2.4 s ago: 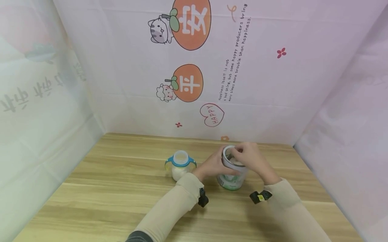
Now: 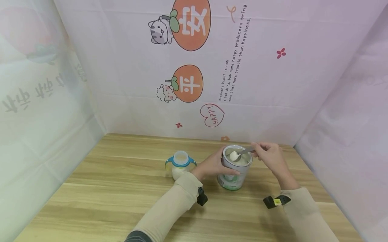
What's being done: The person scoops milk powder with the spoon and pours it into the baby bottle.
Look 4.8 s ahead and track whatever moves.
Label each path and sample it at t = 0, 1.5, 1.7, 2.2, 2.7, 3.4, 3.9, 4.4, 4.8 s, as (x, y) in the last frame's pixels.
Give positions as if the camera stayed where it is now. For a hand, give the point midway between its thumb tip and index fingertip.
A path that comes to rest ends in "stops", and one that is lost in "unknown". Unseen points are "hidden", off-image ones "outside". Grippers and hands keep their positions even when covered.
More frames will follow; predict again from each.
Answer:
metal measuring spoon: (242, 153) (232, 145) (228, 145) (218, 145) (209, 145) (199, 145) (193, 147) (190, 149) (188, 151)
left hand: (240, 159) (227, 148) (224, 147) (214, 146) (205, 146) (192, 155) (190, 159) stops
right hand: (255, 146) (246, 140) (242, 140) (232, 139) (223, 139) (213, 139) (206, 142) (203, 145) (200, 148)

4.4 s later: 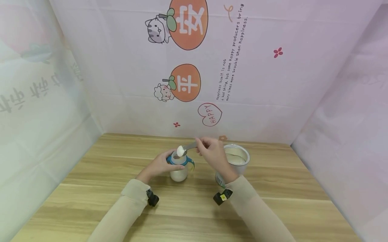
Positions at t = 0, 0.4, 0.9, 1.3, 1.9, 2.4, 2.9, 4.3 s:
metal measuring spoon: (188, 148) (185, 150) (185, 152) (185, 155) (185, 157) (185, 158) (185, 157) (186, 150)
right hand: (200, 145) (198, 148) (196, 150) (194, 155) (195, 162) (196, 166) (195, 165) (198, 153)

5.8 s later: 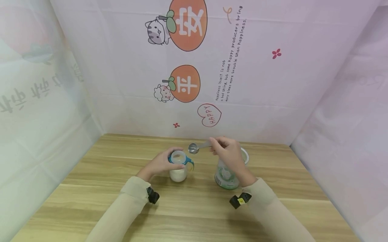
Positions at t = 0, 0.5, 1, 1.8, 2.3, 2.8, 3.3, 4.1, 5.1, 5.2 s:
metal measuring spoon: (201, 146) (213, 144) (222, 142) (237, 145) (240, 149) (238, 153) (238, 154) (235, 157) (229, 157) (229, 157)
left hand: (188, 158) (191, 154) (196, 152) (217, 153) (226, 155) (230, 155) (234, 156) (238, 158) stops
right hand: (213, 143) (225, 139) (236, 139) (251, 141) (253, 145) (248, 148) (246, 149) (243, 153) (234, 159) (234, 159)

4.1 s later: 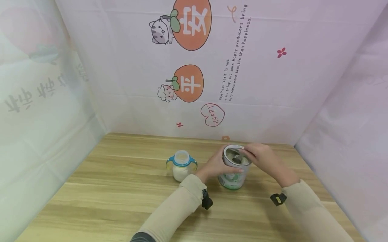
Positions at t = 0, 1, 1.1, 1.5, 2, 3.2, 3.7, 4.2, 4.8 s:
metal measuring spoon: (239, 157) (233, 157) (233, 157) (234, 158) (238, 157) (240, 154) (242, 153) (243, 152) (243, 149)
right hand: (247, 154) (238, 159) (238, 159) (239, 157) (243, 153) (254, 151) (256, 148) (259, 148) (259, 145)

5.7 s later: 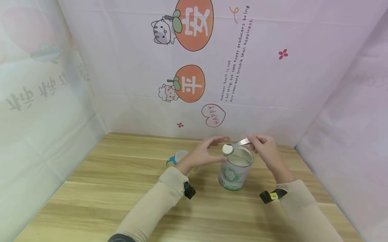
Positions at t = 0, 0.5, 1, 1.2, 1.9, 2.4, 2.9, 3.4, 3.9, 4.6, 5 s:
metal measuring spoon: (236, 145) (225, 144) (214, 143) (209, 144) (197, 146) (192, 148) (189, 150) (187, 153) (188, 156) stops
left hand: (230, 148) (218, 145) (206, 144) (202, 144) (191, 153) (190, 158) stops
right hand: (252, 141) (242, 140) (230, 139) (226, 139) (212, 141) (205, 143) (200, 145) (196, 150) (195, 157) (198, 165) (196, 165)

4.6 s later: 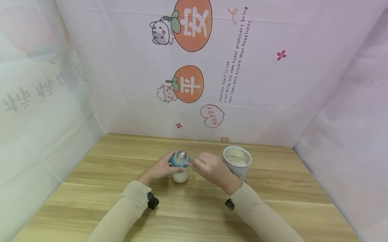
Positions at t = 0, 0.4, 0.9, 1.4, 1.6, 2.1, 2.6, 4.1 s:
metal measuring spoon: (186, 159) (186, 159) (186, 158) (187, 157) (188, 156) (188, 154) (191, 149) (220, 142)
left hand: (188, 160) (188, 160) (188, 160) (188, 160) (188, 160) (188, 160) (189, 160) (210, 149)
right hand: (196, 165) (194, 166) (194, 164) (196, 163) (197, 161) (198, 157) (203, 149) (234, 139)

